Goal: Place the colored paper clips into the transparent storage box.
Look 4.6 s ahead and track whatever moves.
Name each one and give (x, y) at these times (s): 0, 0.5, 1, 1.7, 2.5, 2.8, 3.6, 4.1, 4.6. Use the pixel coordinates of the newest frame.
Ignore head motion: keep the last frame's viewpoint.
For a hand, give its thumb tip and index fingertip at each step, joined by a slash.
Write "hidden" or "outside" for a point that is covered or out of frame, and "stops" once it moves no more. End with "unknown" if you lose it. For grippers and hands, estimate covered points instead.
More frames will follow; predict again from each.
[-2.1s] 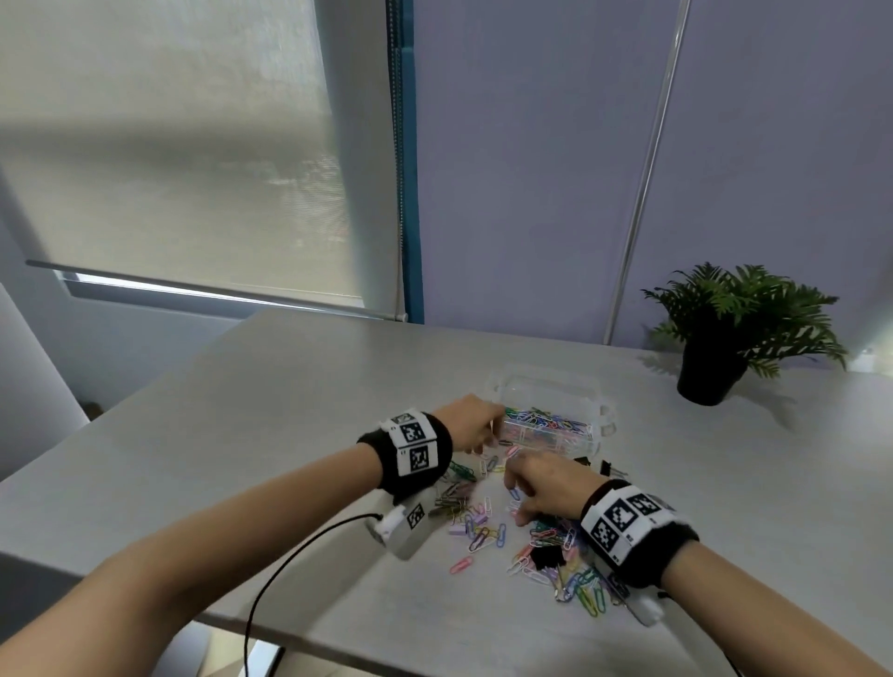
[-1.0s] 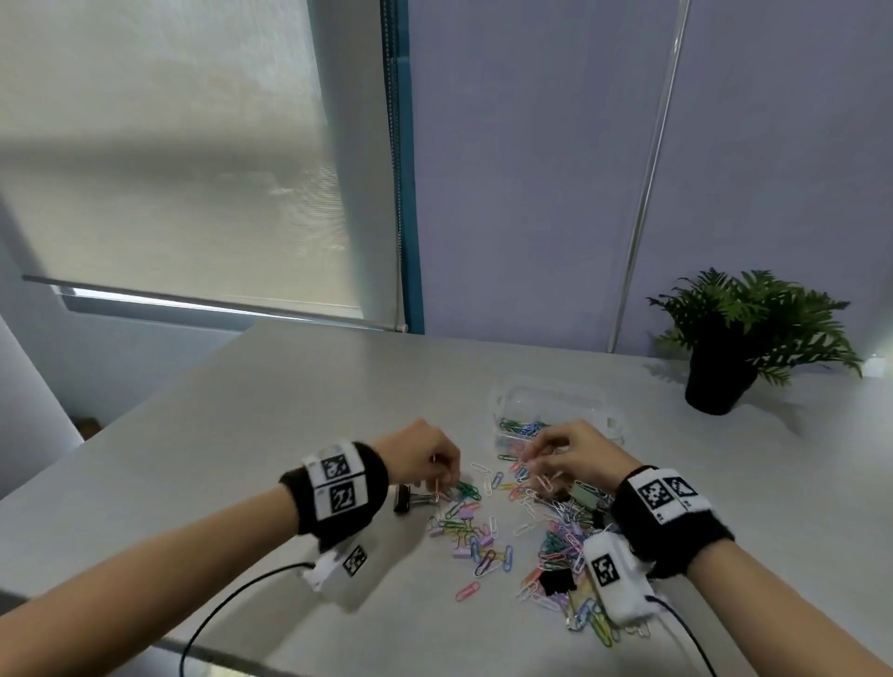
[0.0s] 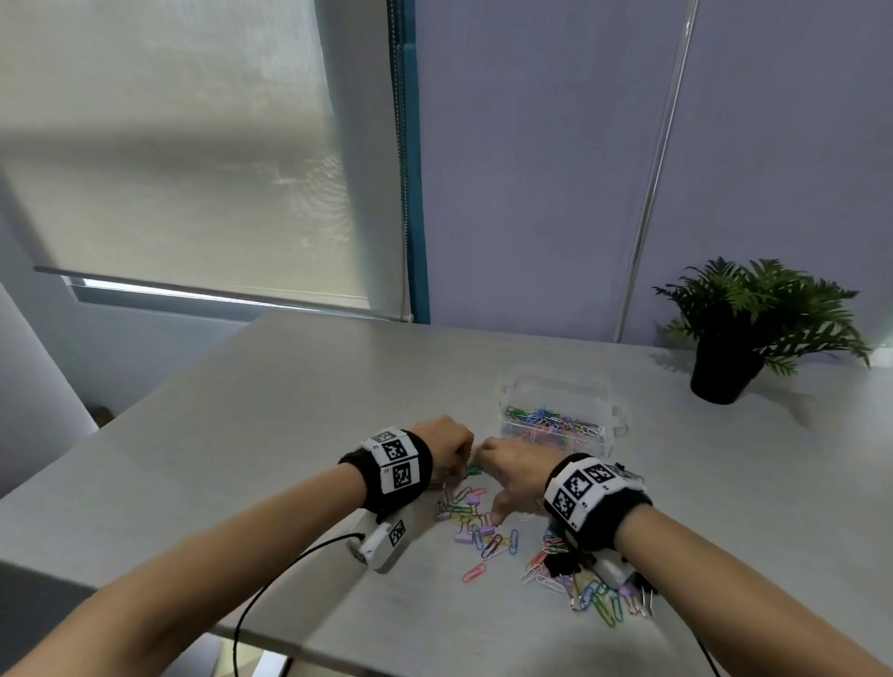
small bunch of paper clips: hidden hidden hidden hidden hidden (531, 477) (582, 406) hidden hidden
left hand: (455, 459)/(461, 455) (471, 467)/(473, 457) (481, 452)/(485, 446) (527, 403)/(542, 396) (508, 484)/(509, 478) (492, 470)/(500, 473) (515, 388)/(531, 389) (483, 478)/(494, 451) (503, 496)/(502, 475)
right hand: (489, 521)/(478, 468) (503, 522)/(494, 506) (512, 518)/(498, 510) (578, 417)/(571, 409) (550, 481)/(542, 480) (538, 486)/(535, 477) (573, 393)/(568, 386) (544, 487)/(513, 456) (549, 480)/(539, 487)

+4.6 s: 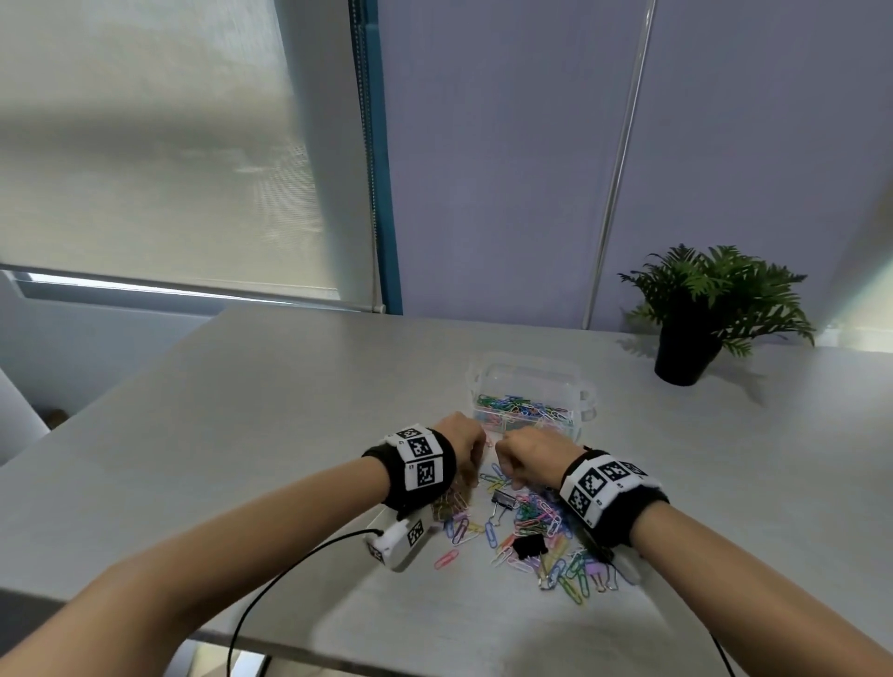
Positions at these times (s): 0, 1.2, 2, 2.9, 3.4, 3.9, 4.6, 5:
white paper clip: hidden hidden hidden hidden (483, 386) (497, 369) hidden hidden
left hand: (475, 483)/(474, 462) (469, 471)/(471, 465) (476, 399)/(483, 403) (467, 471)/(476, 473) (480, 403)/(486, 403) (492, 379)/(502, 372) (423, 487)/(444, 444) (439, 477)/(446, 464)
right hand: (519, 465)/(510, 473) (522, 467)/(514, 475) (524, 425)/(518, 422) (502, 469)/(495, 481) (538, 440)/(536, 436) (547, 389)/(540, 391) (451, 505)/(446, 461) (460, 506)/(454, 483)

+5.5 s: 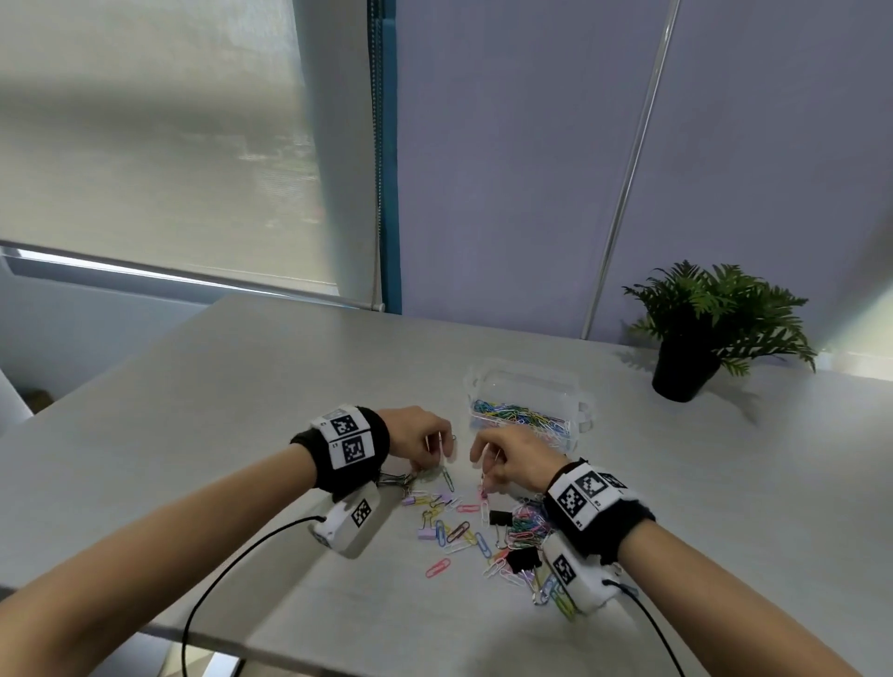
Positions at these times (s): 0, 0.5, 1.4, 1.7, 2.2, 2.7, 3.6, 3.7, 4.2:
pink paper clip: (441, 447) (438, 429) hidden hidden hidden hidden hidden hidden hidden
left hand: (431, 457)/(447, 451) (433, 433)/(442, 428) (489, 366)/(509, 375) (430, 389)/(448, 397) (413, 462)/(418, 458) (418, 471)/(422, 463) (422, 481)/(429, 475) (428, 485)/(432, 472) (416, 446)/(420, 444)
right hand: (492, 476)/(476, 462) (466, 499)/(464, 499) (552, 395)/(544, 389) (524, 399)/(514, 397) (480, 476)/(469, 462) (500, 459)/(490, 462) (479, 483)/(476, 487) (476, 471)/(467, 477) (471, 488)/(465, 479)

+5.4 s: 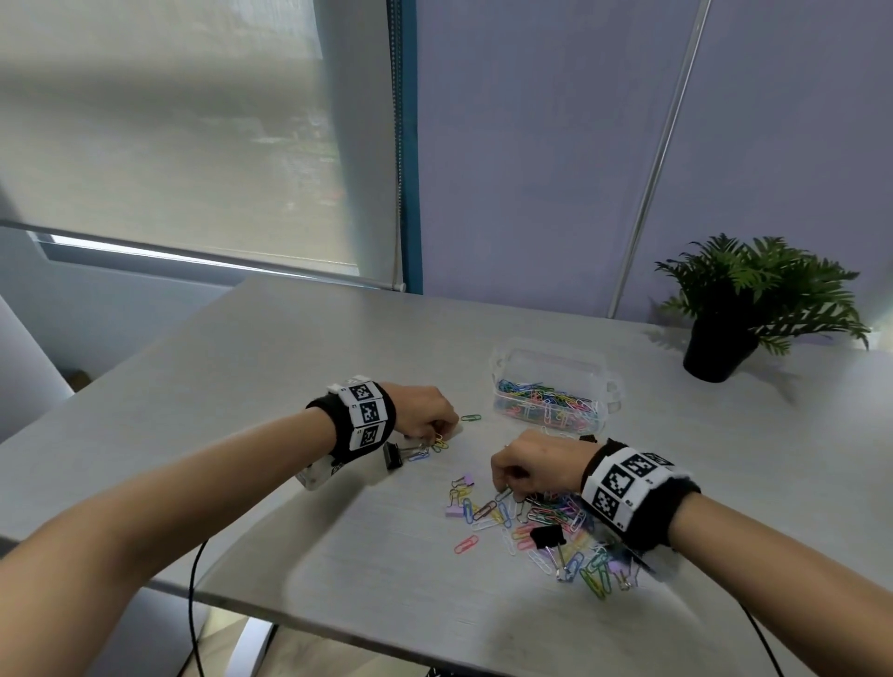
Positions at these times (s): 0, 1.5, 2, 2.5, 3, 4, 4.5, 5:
green paper clip: (470, 417) (481, 423) (492, 384) (561, 369) hidden hidden hidden hidden
left hand: (431, 432)/(440, 432) (469, 414)/(465, 409) (485, 390)/(482, 382) (555, 372)/(556, 362) (521, 369)/(529, 378) (471, 513)/(470, 483) (470, 508)/(471, 481) (472, 520)/(478, 495)
right hand: (516, 474)/(502, 482) (571, 372)/(564, 374) (530, 471)/(517, 465) (492, 517)/(483, 510) (511, 494)/(499, 497) (515, 494)/(510, 491) (548, 421)/(542, 412) (552, 368)/(547, 365)

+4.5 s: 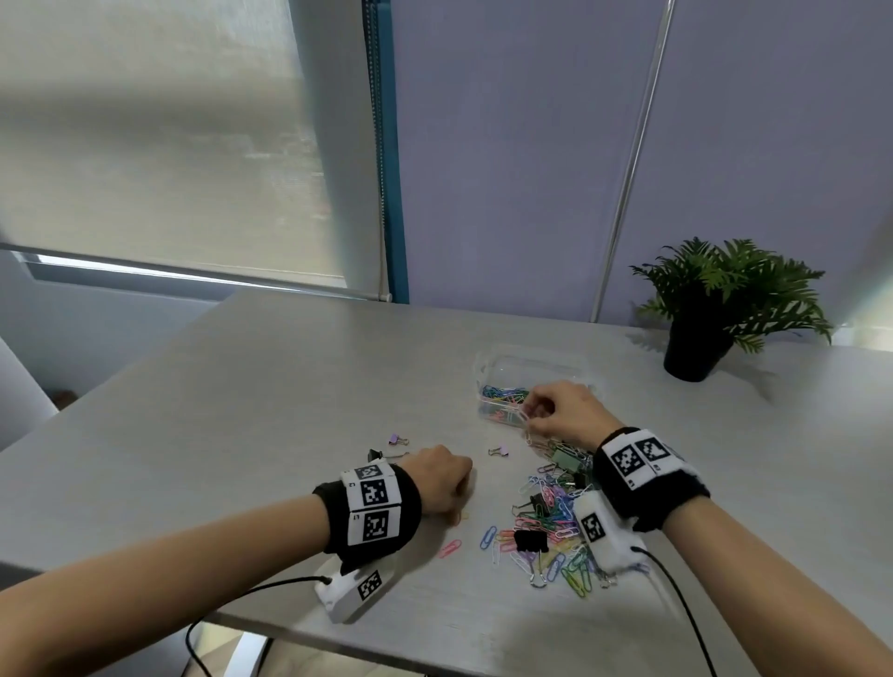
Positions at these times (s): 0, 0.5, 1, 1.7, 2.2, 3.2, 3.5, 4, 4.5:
yellow paper clip: hidden hidden (458, 488) (511, 376) hidden hidden hidden hidden hidden
left hand: (454, 512)/(456, 486) (456, 525)/(462, 500) (446, 473)/(458, 477) (503, 377)/(513, 375) (513, 364)/(519, 372) (458, 488)/(469, 469) (484, 448)/(494, 435) (483, 472)/(490, 452) (499, 481)/(496, 478)
right hand: (529, 424)/(523, 416) (533, 372)/(528, 369) (506, 547)/(480, 523) (526, 429)/(523, 420) (564, 375)/(557, 378) (576, 501)/(561, 475) (543, 450)/(535, 440) (541, 497)/(524, 467) (537, 472)/(538, 478)

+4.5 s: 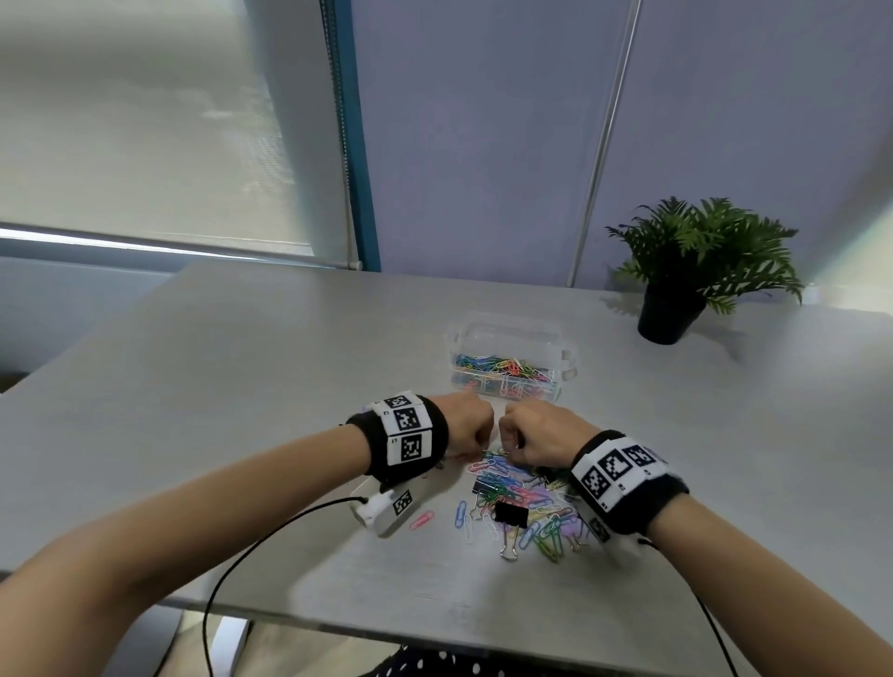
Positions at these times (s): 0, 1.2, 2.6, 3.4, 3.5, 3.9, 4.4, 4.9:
white paper clip: hidden hidden hidden hidden hidden hidden (467, 436) (549, 342)
left hand: (472, 451)/(470, 448) (454, 346)/(475, 352) (462, 371)/(469, 382) (406, 450)/(425, 443) (408, 445)/(423, 439) (408, 435)/(410, 422) (424, 451)/(427, 443) (467, 365)/(467, 362)
right hand: (509, 441)/(511, 446) (522, 371)/(515, 369) (512, 400)/(514, 394) (452, 473)/(442, 435) (440, 471)/(436, 430) (461, 445)/(454, 448) (469, 442)/(459, 440) (539, 357)/(531, 353)

